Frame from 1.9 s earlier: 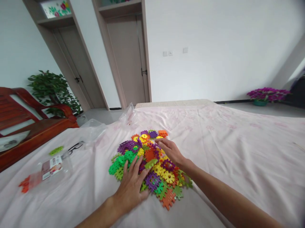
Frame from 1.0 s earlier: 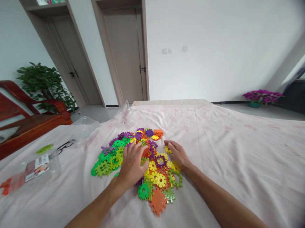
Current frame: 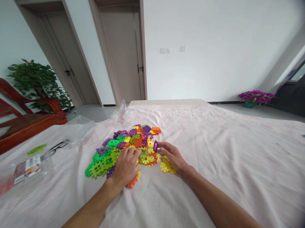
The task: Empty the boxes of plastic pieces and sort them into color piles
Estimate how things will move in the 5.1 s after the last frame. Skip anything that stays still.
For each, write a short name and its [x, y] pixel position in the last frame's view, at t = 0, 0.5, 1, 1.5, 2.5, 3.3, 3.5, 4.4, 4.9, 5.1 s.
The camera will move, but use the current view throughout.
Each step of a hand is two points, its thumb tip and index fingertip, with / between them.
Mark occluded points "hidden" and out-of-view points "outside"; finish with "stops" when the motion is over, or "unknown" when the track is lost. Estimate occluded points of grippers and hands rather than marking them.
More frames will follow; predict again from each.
left hand: [134, 162]/[141, 154] [141, 160]/[149, 156] [148, 163]/[154, 154] [142, 154]/[145, 149] [169, 165]/[169, 160] [134, 149]/[137, 148] [144, 189]/[151, 162] [130, 147]/[131, 147] [124, 143]/[119, 133] [127, 144]/[122, 136]
right hand: [161, 149]/[156, 145] [165, 144]/[160, 142] [164, 146]/[159, 144] [163, 148]/[159, 147] [171, 142]/[163, 141] [167, 143]/[162, 144] [167, 143]/[162, 145] [165, 144]/[161, 146] stops

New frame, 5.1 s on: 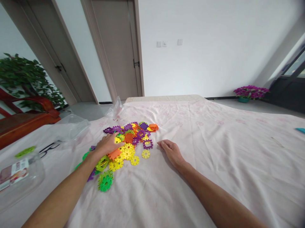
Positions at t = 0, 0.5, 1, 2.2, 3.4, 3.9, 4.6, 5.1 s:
pile of colorful plastic pieces: [119, 151] [118, 153] [120, 152] [124, 147] [128, 151] [129, 153] [125, 158] [131, 152]
left hand: [123, 143]/[117, 135] [125, 137]/[122, 131] [106, 153]/[98, 145] unknown
right hand: [161, 143]/[158, 145] [161, 142]/[157, 145] [152, 156]/[149, 147] [130, 136]/[128, 131] [141, 140]/[138, 127] [132, 129]/[134, 118] [140, 193]/[129, 158] [141, 149]/[136, 138]

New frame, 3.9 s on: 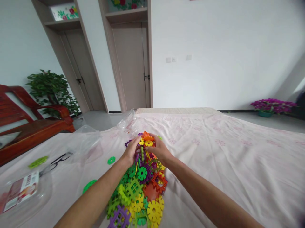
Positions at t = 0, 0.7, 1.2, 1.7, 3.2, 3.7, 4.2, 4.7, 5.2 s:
pile of colorful plastic pieces: [142, 177] [139, 184] [145, 176] [146, 175] [149, 158] [151, 158] [153, 153] [156, 158] [156, 154]
left hand: [142, 137]/[146, 137] outside/[126, 180] [151, 193]/[140, 156] [127, 207]/[133, 160] [138, 157]/[135, 141] [116, 184]/[112, 169] [140, 160]/[138, 152] [125, 157]/[122, 149] [135, 156]/[136, 151]
right hand: [146, 148]/[148, 134] outside/[144, 186] [156, 173]/[150, 159] [162, 165]/[160, 145] [165, 155]/[164, 139] outside [148, 180]/[147, 175] [161, 163]/[154, 157] [140, 192]/[136, 185]

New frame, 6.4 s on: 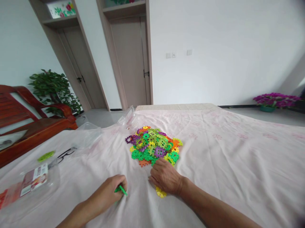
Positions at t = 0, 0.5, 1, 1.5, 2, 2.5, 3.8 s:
left hand: [119, 193]/[124, 192] [149, 155]/[142, 137] [154, 151]/[147, 138] [160, 141]/[155, 131] [176, 190]/[173, 159] [163, 156]/[165, 150] [157, 148]/[158, 142]
right hand: [149, 177]/[156, 179] [165, 146]/[164, 142] [161, 150]/[164, 140] [166, 145]/[167, 135] [176, 140]/[174, 135] [171, 142]/[170, 143] [173, 141]/[172, 147]

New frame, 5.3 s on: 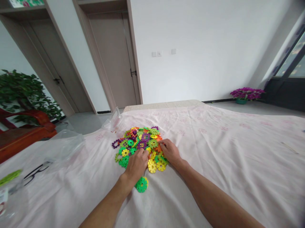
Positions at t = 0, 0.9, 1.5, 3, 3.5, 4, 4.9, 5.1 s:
pile of colorful plastic pieces: [141, 150] [142, 149] [143, 151] [141, 151] [142, 152] [142, 152] [139, 154] [139, 158]
clear plastic bag: [112, 121] [112, 121] [112, 121] [97, 132] stops
left hand: [145, 157]/[147, 158] [149, 156]/[152, 155] [131, 143]/[133, 138] [99, 149]/[105, 145] [119, 148]/[125, 145] [138, 129]/[137, 130] [137, 138]/[140, 137] [129, 167]/[133, 146]
right hand: [161, 144]/[158, 144] [161, 143]/[158, 143] [163, 142]/[159, 142] [162, 143]/[158, 144] [162, 143]/[158, 143] [159, 143]/[160, 137] [145, 150]/[147, 129] [157, 166]/[152, 138]

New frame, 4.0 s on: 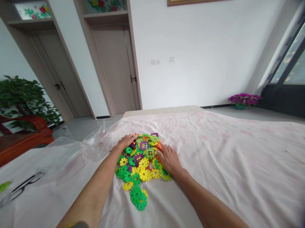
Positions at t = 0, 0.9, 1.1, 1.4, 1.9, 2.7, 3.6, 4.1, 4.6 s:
pile of colorful plastic pieces: [142, 160] [138, 164] [138, 168] [138, 170] [139, 167] [137, 167] [139, 162] [137, 165] [129, 174]
left hand: [138, 136]/[136, 137] [136, 146]/[139, 145] [127, 179]/[132, 154] [126, 190]/[131, 159] [137, 165]/[136, 145] [123, 216]/[131, 175] [121, 157]/[118, 150] [127, 156]/[124, 148] [114, 151]/[116, 144]
right hand: [159, 152]/[160, 144] [145, 159]/[146, 136] [157, 177]/[152, 147] [155, 184]/[151, 154] [139, 158]/[140, 147] [155, 194]/[148, 158] [153, 137]/[153, 134] [137, 152]/[140, 141] [115, 155]/[114, 148]

